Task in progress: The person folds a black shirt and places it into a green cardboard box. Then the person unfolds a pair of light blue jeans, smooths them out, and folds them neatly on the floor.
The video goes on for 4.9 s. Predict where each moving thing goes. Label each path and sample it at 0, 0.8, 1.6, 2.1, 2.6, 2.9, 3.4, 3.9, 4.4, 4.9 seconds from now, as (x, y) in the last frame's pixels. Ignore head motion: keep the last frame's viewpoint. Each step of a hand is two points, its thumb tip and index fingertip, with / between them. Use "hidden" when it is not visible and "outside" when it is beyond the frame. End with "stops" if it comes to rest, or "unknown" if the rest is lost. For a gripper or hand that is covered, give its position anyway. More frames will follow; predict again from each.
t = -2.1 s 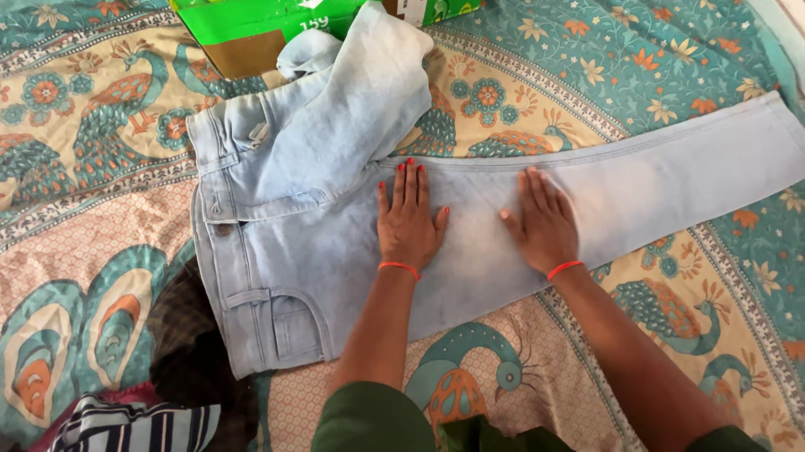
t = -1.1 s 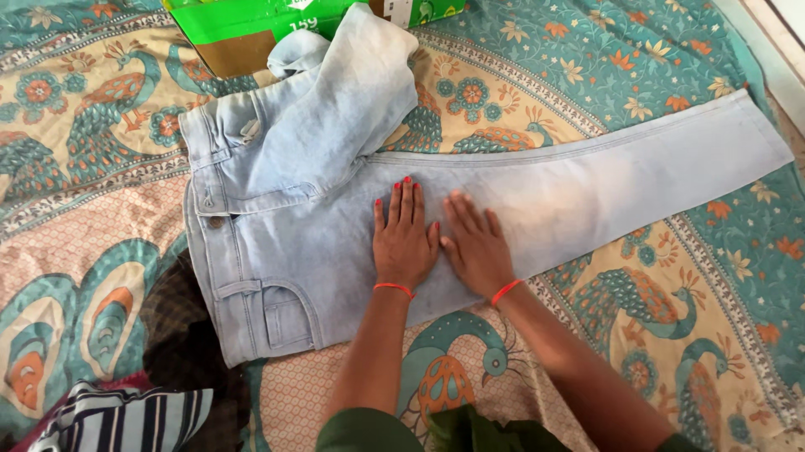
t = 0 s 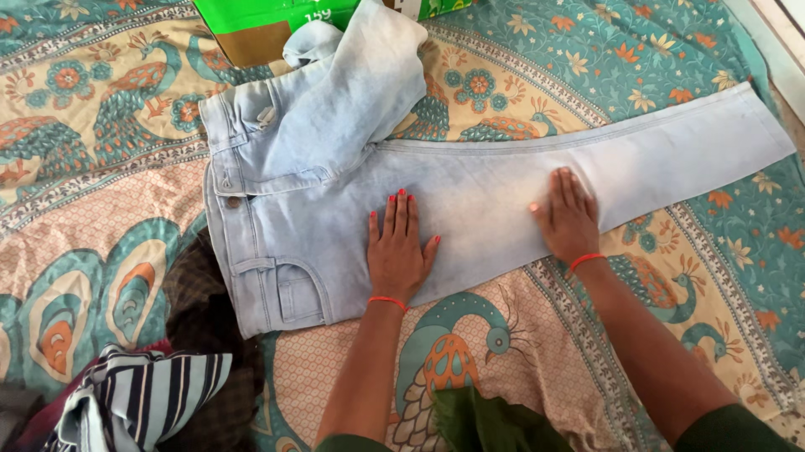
left hand: (437, 235)/(409, 195) (430, 236)/(403, 196) (374, 242)/(331, 211) (355, 241)/(312, 206) (335, 235)/(291, 207) (338, 223)/(295, 199) (354, 224)/(310, 191) (356, 227)/(340, 193) (358, 225)/(332, 190) (401, 225)/(383, 190)
right hand: (534, 204)/(557, 172) (514, 194)/(540, 166) (487, 203)/(511, 171) (349, 233)/(356, 192) (459, 198)/(478, 159) (469, 184)/(495, 154) (374, 205)/(380, 166) (377, 210)/(387, 168) (435, 199)/(452, 157) (425, 213)/(434, 174)

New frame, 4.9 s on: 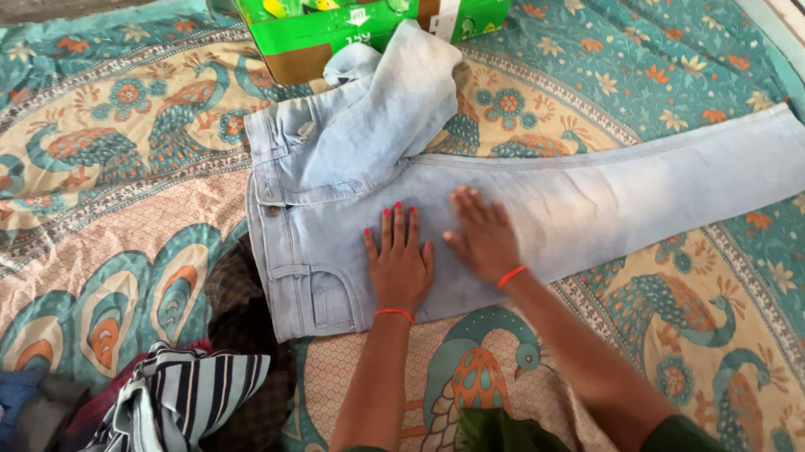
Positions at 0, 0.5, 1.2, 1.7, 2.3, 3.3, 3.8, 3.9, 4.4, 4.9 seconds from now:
left hand: (426, 244)/(409, 209) (454, 235)/(447, 201) (488, 219)/(472, 182) (498, 219)/(478, 185) (546, 211)/(521, 179) (604, 201)/(572, 176) (607, 204)/(572, 174) (607, 205)/(573, 174) (631, 206)/(602, 171) (675, 200)/(646, 168)
right hand: (448, 233)/(458, 195) (462, 235)/(468, 194) (489, 212)/(488, 178) (551, 210)/(563, 173) (589, 207)/(601, 169) (605, 214)/(608, 180) (636, 203)/(648, 170) (653, 199)/(665, 167) (671, 187)/(686, 159) (684, 194)/(692, 161)

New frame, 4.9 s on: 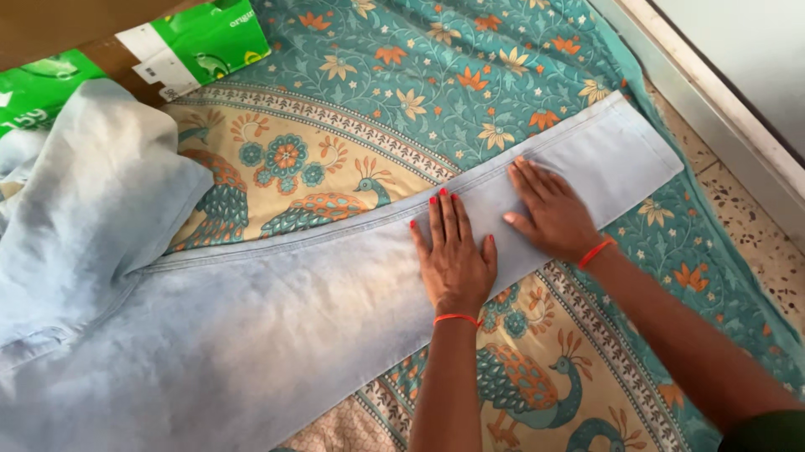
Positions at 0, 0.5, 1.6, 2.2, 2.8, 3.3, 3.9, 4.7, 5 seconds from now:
left hand: (490, 235)/(455, 196) (488, 231)/(452, 194) (522, 198)/(495, 154) (529, 197)/(494, 156) (528, 200)/(495, 159) (528, 201)/(496, 159) (524, 203)/(493, 159) (443, 241)/(401, 197) (379, 263)/(331, 228)
right hand: (512, 213)/(522, 166) (491, 232)/(485, 187) (557, 150)/(567, 112) (542, 164)/(545, 121) (567, 150)/(582, 111) (577, 148)/(592, 105) (516, 181)/(512, 139) (517, 186)/(519, 143) (522, 189)/(522, 146)

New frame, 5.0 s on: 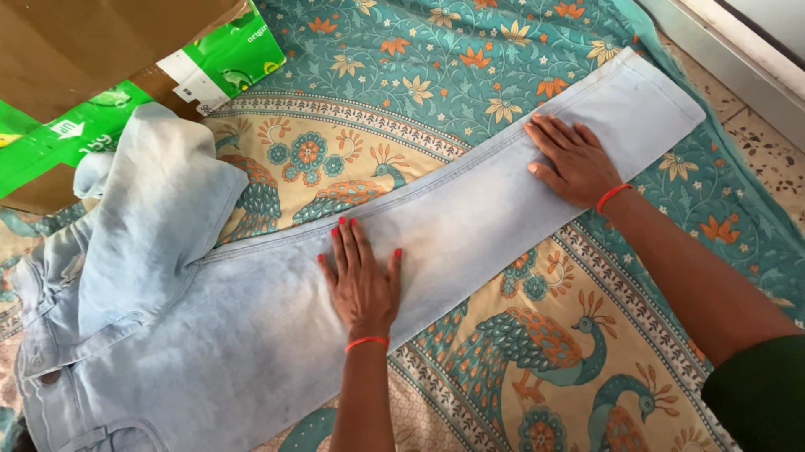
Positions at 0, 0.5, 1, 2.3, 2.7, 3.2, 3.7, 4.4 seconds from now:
left hand: (401, 245)/(354, 215) (390, 248)/(356, 220) (384, 249)/(354, 222) (387, 246)/(355, 217) (470, 208)/(441, 172) (496, 198)/(465, 162) (537, 166)/(503, 127) (531, 166)/(498, 129)
right hand: (533, 167)/(532, 126) (434, 230)/(430, 187) (390, 263)/(389, 212) (489, 195)/(506, 148) (494, 180)/(508, 136) (527, 161)/(539, 119) (541, 141)/(555, 98) (583, 104)/(597, 65)

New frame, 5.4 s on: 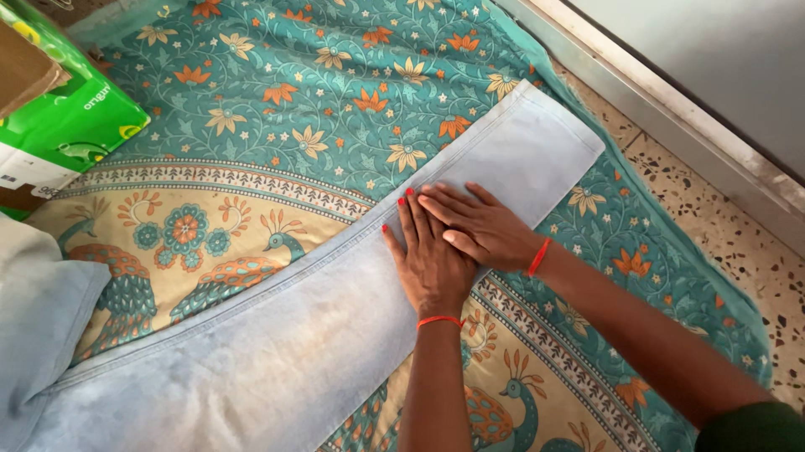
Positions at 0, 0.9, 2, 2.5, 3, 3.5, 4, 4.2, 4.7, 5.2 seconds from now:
left hand: (459, 229)/(421, 190) (462, 232)/(422, 195) (436, 264)/(390, 224) (332, 337)/(288, 293) (291, 383)/(253, 336) (231, 446)/(177, 415) (239, 434)/(189, 402) (282, 404)/(244, 361) (304, 374)/(268, 333) (262, 392)/(217, 353)
right hand: (450, 233)/(431, 194) (515, 150)/(516, 107) (455, 223)/(454, 174) (456, 220)/(458, 173) (343, 350)/(319, 306) (233, 441)/(228, 385) (314, 358)/(326, 305) (300, 376)/(304, 324) (387, 295)/(403, 249) (316, 347)/(326, 295)

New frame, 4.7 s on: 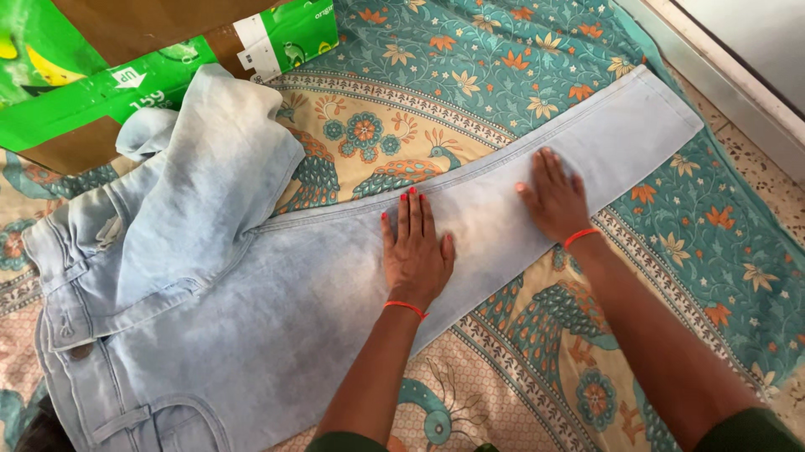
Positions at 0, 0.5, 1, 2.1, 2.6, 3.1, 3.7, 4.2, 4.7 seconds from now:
left hand: (447, 236)/(421, 198) (413, 242)/(381, 204) (383, 254)/(346, 217) (287, 312)/(238, 287) (278, 322)/(229, 295) (269, 331)/(221, 302) (274, 335)/(212, 311) (275, 341)/(220, 307) (283, 386)/(245, 343)
right hand: (518, 186)/(534, 151) (460, 215)/(472, 174) (419, 241)/(431, 198) (339, 284)/(349, 239) (378, 268)/(392, 220) (271, 319)/(270, 270) (340, 270)/(351, 219) (382, 274)/(393, 229) (364, 290)/(362, 238)

